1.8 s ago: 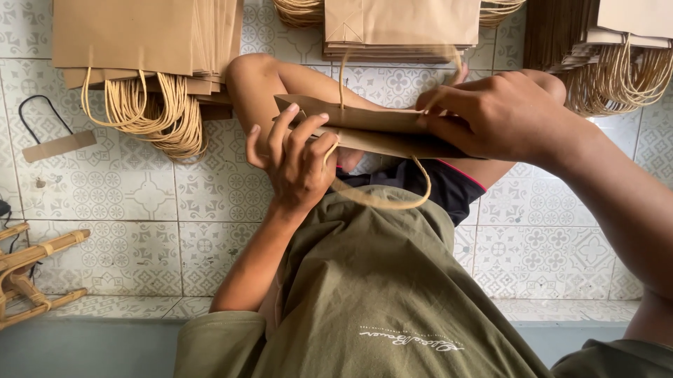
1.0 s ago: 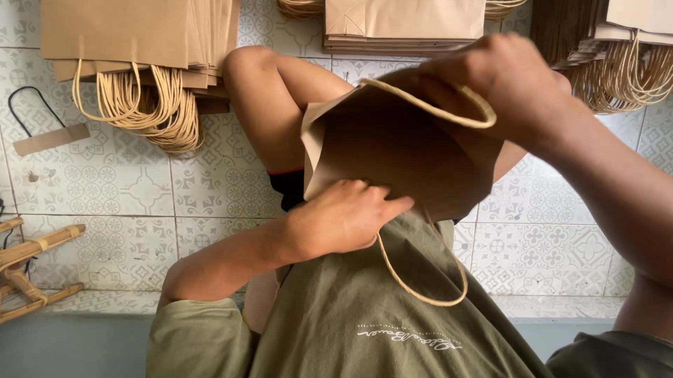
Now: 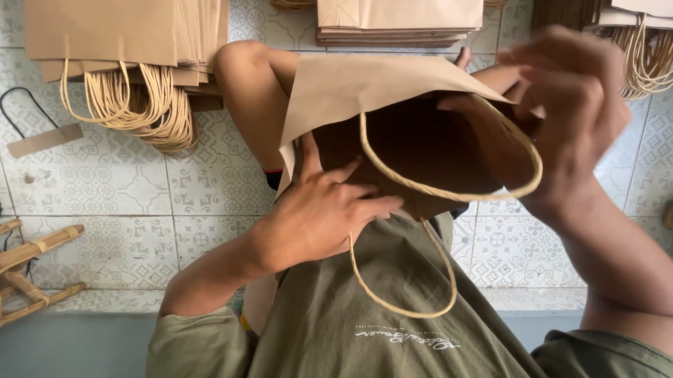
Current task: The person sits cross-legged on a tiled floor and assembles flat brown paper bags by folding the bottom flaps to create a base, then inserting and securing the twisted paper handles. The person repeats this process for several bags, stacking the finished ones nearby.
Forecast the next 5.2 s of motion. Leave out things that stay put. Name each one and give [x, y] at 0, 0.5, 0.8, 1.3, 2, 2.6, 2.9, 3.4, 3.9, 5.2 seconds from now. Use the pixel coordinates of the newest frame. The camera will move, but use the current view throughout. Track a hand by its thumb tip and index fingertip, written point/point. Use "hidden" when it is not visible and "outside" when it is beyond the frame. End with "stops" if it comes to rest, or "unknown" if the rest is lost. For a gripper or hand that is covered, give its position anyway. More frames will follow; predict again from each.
brown paper bag with twisted handles: [394, 131] [378, 130] [385, 128] [380, 132] [380, 145] [381, 147] [383, 146] [382, 141] [381, 140] [361, 37]
left hand: [370, 212]/[399, 194] [376, 217]/[403, 181] [303, 183]/[302, 195] [279, 177]/[267, 203] [283, 188]/[274, 208] [289, 193]/[280, 211] [286, 190]/[291, 196] [297, 183]/[238, 176] [304, 158]/[292, 143] [285, 112]/[269, 58]
right hand: [461, 75]/[519, 86] [475, 117]/[471, 108] [479, 130]/[487, 89] [490, 178]/[497, 114] [488, 186]/[494, 122] [502, 187]/[498, 126] [483, 187]/[500, 128] [537, 228]/[514, 175] [461, 176]/[463, 126] [418, 114]/[442, 57]

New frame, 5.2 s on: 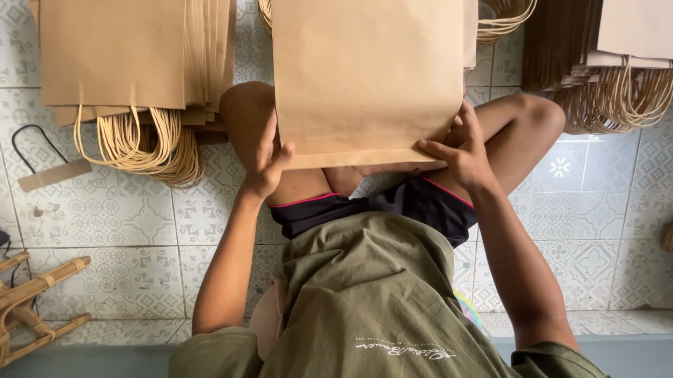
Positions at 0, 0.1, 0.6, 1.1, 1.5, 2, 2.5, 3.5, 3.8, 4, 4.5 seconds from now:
brown paper bag with twisted handles: [368, 79] [369, 86] [394, 113] [366, 86] [368, 24] outside outside [393, 2] [395, 9] stops
left hand: [295, 149]/[281, 99] [298, 181]/[281, 101] [312, 183]/[305, 118] [279, 86]/[244, 49] [299, 25]/outside outside outside outside [362, 4]/outside [362, 3]/outside [360, 4]/outside
right hand: [423, 147]/[445, 94] [423, 145]/[446, 94] [497, 83]/[506, 39] [528, 41]/[511, 49] outside outside outside outside outside outside outside

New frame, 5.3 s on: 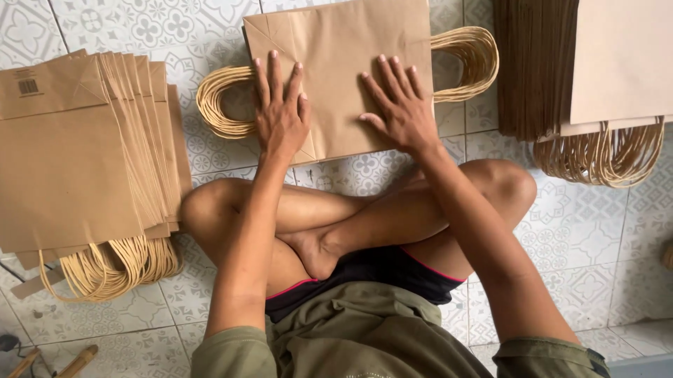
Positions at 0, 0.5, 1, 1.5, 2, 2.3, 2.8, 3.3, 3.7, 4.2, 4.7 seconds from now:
brown paper bag with twisted handles: [342, 79] [300, 109] outside stops
brown paper bag with twisted handles: [58, 152] [58, 152] [58, 152] [132, 167] [158, 189] [252, 274] [443, 321] [416, 304] [409, 299] [401, 296] [383, 269]
left hand: [303, 96]/[298, 62] [294, 93]/[288, 66] [156, 273]/[143, 265] [127, 301]/[122, 299] [78, 345]/[74, 352] outside outside outside outside outside outside/[298, 373]
right hand: [359, 116]/[365, 70] [374, 113]/[384, 75] [173, 105]/[169, 95] [126, 127]/[114, 93] [219, 191]/[218, 168] outside outside outside outside outside outside

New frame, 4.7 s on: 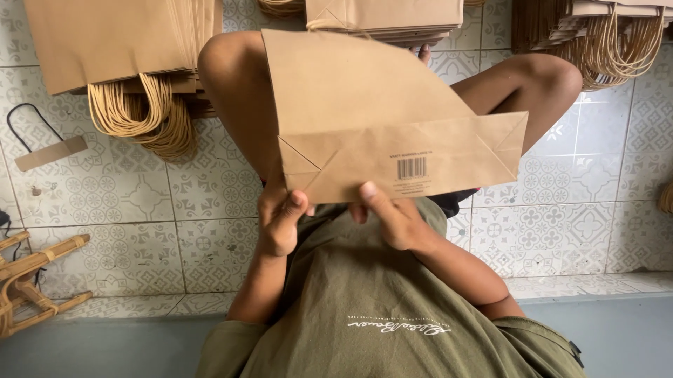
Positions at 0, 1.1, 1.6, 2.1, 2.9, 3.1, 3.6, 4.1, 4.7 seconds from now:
brown paper bag with twisted handles: [381, 126] [364, 137] [370, 138] [358, 134] [362, 147] [366, 154] [361, 149] [370, 153] [371, 158]
left hand: [301, 194]/[295, 141] [268, 199]/[280, 218] [270, 193]/[283, 214] [265, 190]/[275, 212] [258, 145]/[268, 177] [281, 145]/[281, 182] [267, 149]/[272, 184] [267, 149]/[274, 184] [262, 150]/[267, 186]
right hand: [370, 189]/[352, 214] [425, 180]/[414, 172] [467, 174]/[437, 200] [508, 169]/[468, 197] [523, 149]/[525, 163] [403, 155]/[424, 138] [324, 161]/[350, 157] [383, 156]/[420, 157] [438, 155]/[465, 158]

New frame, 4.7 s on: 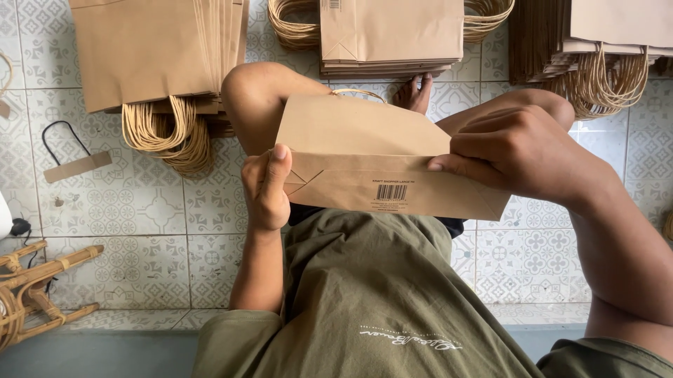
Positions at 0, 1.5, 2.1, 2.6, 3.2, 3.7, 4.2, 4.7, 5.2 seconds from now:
brown paper bag with twisted handles: [379, 155] [378, 161] [395, 143] [396, 153] [397, 163] [393, 171] [400, 160] [401, 175] [396, 164]
left hand: [280, 151]/[282, 185] [281, 158]/[275, 192] [316, 238]/[325, 236] [332, 167]/[320, 165] [355, 160]/[363, 153] [357, 154]/[358, 161] [363, 161]/[358, 167] [366, 193]/[369, 187] [368, 199]/[375, 184]
right hand: [440, 162]/[466, 166] [465, 169]/[510, 190] [478, 110]/[468, 107] [449, 140]/[452, 136] [473, 192]/[445, 170] [448, 194]/[419, 174] [449, 164]/[424, 151] [429, 147]/[421, 136] [437, 159]/[444, 157]

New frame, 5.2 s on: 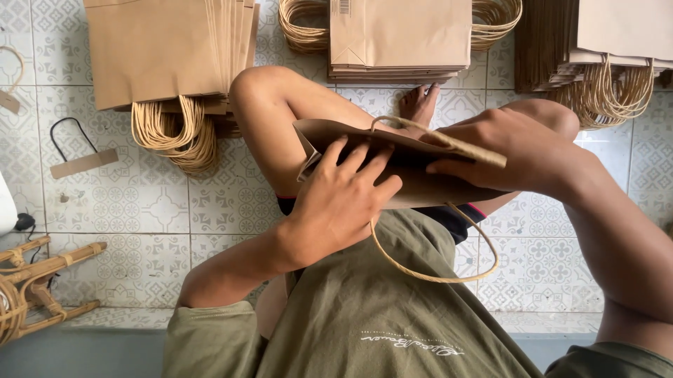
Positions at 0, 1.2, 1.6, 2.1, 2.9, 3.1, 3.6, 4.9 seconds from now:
brown paper bag with twisted handles: [400, 165] [410, 158] [403, 178] [399, 184] [411, 171] [412, 161] [427, 158] [407, 201]
left hand: [371, 198]/[378, 184] [355, 215]/[367, 204] [336, 214]/[332, 215] [352, 213]/[346, 212] [343, 260]/[318, 216] [321, 189]/[327, 185] [316, 178]/[333, 104] [299, 248]/[309, 174]
right hand: [440, 161]/[447, 159] [486, 120]/[464, 94] [455, 141]/[479, 99] [476, 264]/[479, 223] [489, 278]/[516, 233] [491, 215]/[503, 223] [530, 210]/[520, 125] [508, 273]/[491, 172]

